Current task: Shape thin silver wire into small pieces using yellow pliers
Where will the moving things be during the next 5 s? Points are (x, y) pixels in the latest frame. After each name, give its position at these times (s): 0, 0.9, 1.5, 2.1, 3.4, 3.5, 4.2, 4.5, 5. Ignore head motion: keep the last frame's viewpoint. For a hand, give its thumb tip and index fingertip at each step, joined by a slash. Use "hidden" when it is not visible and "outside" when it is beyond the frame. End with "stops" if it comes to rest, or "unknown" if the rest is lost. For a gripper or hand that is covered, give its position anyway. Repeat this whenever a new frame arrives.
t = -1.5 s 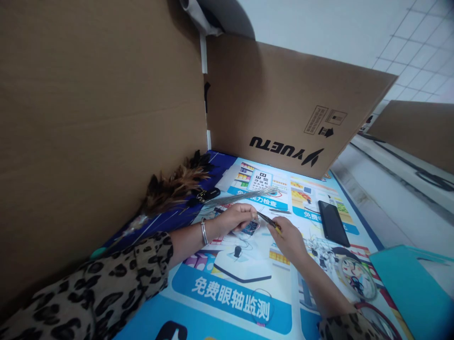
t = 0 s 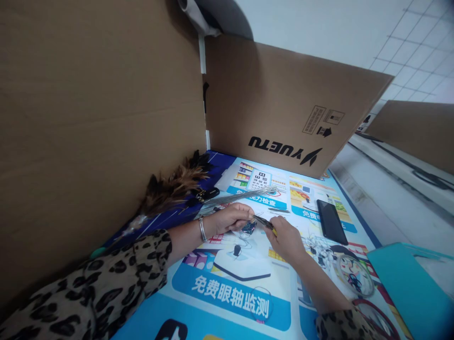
yellow-handled pliers: (270, 226) (270, 225) (271, 223) (270, 224) (270, 226) (271, 227) (269, 228) (269, 228) (281, 222)
left hand: (253, 217)/(251, 221) (254, 216)/(252, 219) (253, 215)/(252, 219) (253, 220)/(253, 223) (253, 218)/(251, 222) (253, 219)/(250, 223) (252, 222)/(249, 226) (253, 221)/(249, 224) (256, 230)/(254, 232)
right hand: (268, 229)/(272, 228) (267, 226)/(271, 227) (271, 226)/(273, 224) (270, 228)/(273, 225) (268, 229)/(270, 227) (268, 230)/(270, 227) (268, 232)/(272, 230) (267, 231)/(270, 230) (274, 224)/(273, 218)

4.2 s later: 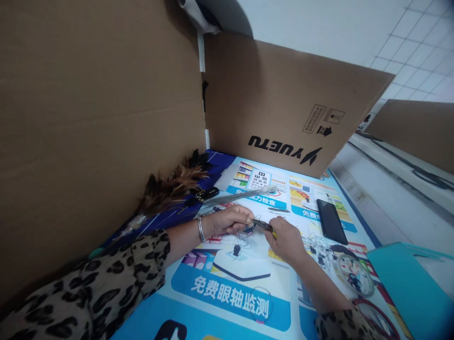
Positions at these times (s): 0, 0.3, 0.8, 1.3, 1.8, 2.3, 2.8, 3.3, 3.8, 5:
yellow-handled pliers: (269, 228) (269, 227) (281, 222) (274, 227) stops
thin silver wire piece with small dark attachment: (250, 228) (250, 227) (256, 231) (258, 229) stops
left hand: (252, 222)/(249, 226) (252, 221)/(249, 224) (256, 230)/(254, 232) (258, 225)/(256, 230) (260, 225)/(260, 231) (260, 229)/(260, 232) stops
right hand: (268, 232)/(272, 230) (267, 231)/(270, 229) (274, 224)/(272, 218) (268, 229)/(264, 227) (267, 228)/(265, 229) (269, 226)/(269, 232) (267, 227)/(266, 231) (268, 226)/(268, 231) (267, 225)/(266, 229) (265, 224)/(265, 228)

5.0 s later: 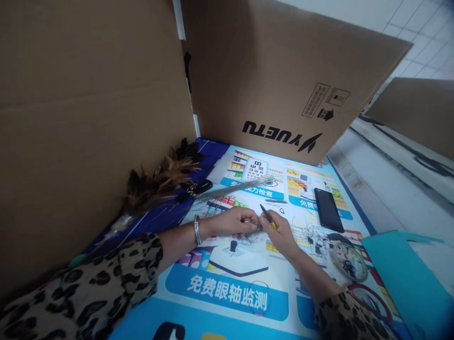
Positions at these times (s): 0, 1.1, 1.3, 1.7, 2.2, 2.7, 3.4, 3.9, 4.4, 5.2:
thin silver wire piece with small dark attachment: (258, 226) (258, 225) (257, 226) (251, 224) (248, 219) stops
left hand: (257, 227)/(256, 228) (257, 226)/(255, 229) (256, 225)/(254, 228) (256, 219)/(253, 223) (252, 209)/(251, 211) (251, 210)/(250, 213) (254, 212)/(250, 217) (252, 210)/(250, 213) (250, 209)/(248, 213) (249, 209)/(248, 213)
right hand: (263, 219)/(263, 222) (265, 222)/(263, 223) (265, 222)/(263, 222) (273, 219)/(270, 217) (271, 222)/(270, 218) (271, 220)/(272, 215) (270, 219)/(270, 216) (269, 219)/(270, 216) (266, 220)/(268, 218) (266, 220)/(268, 219)

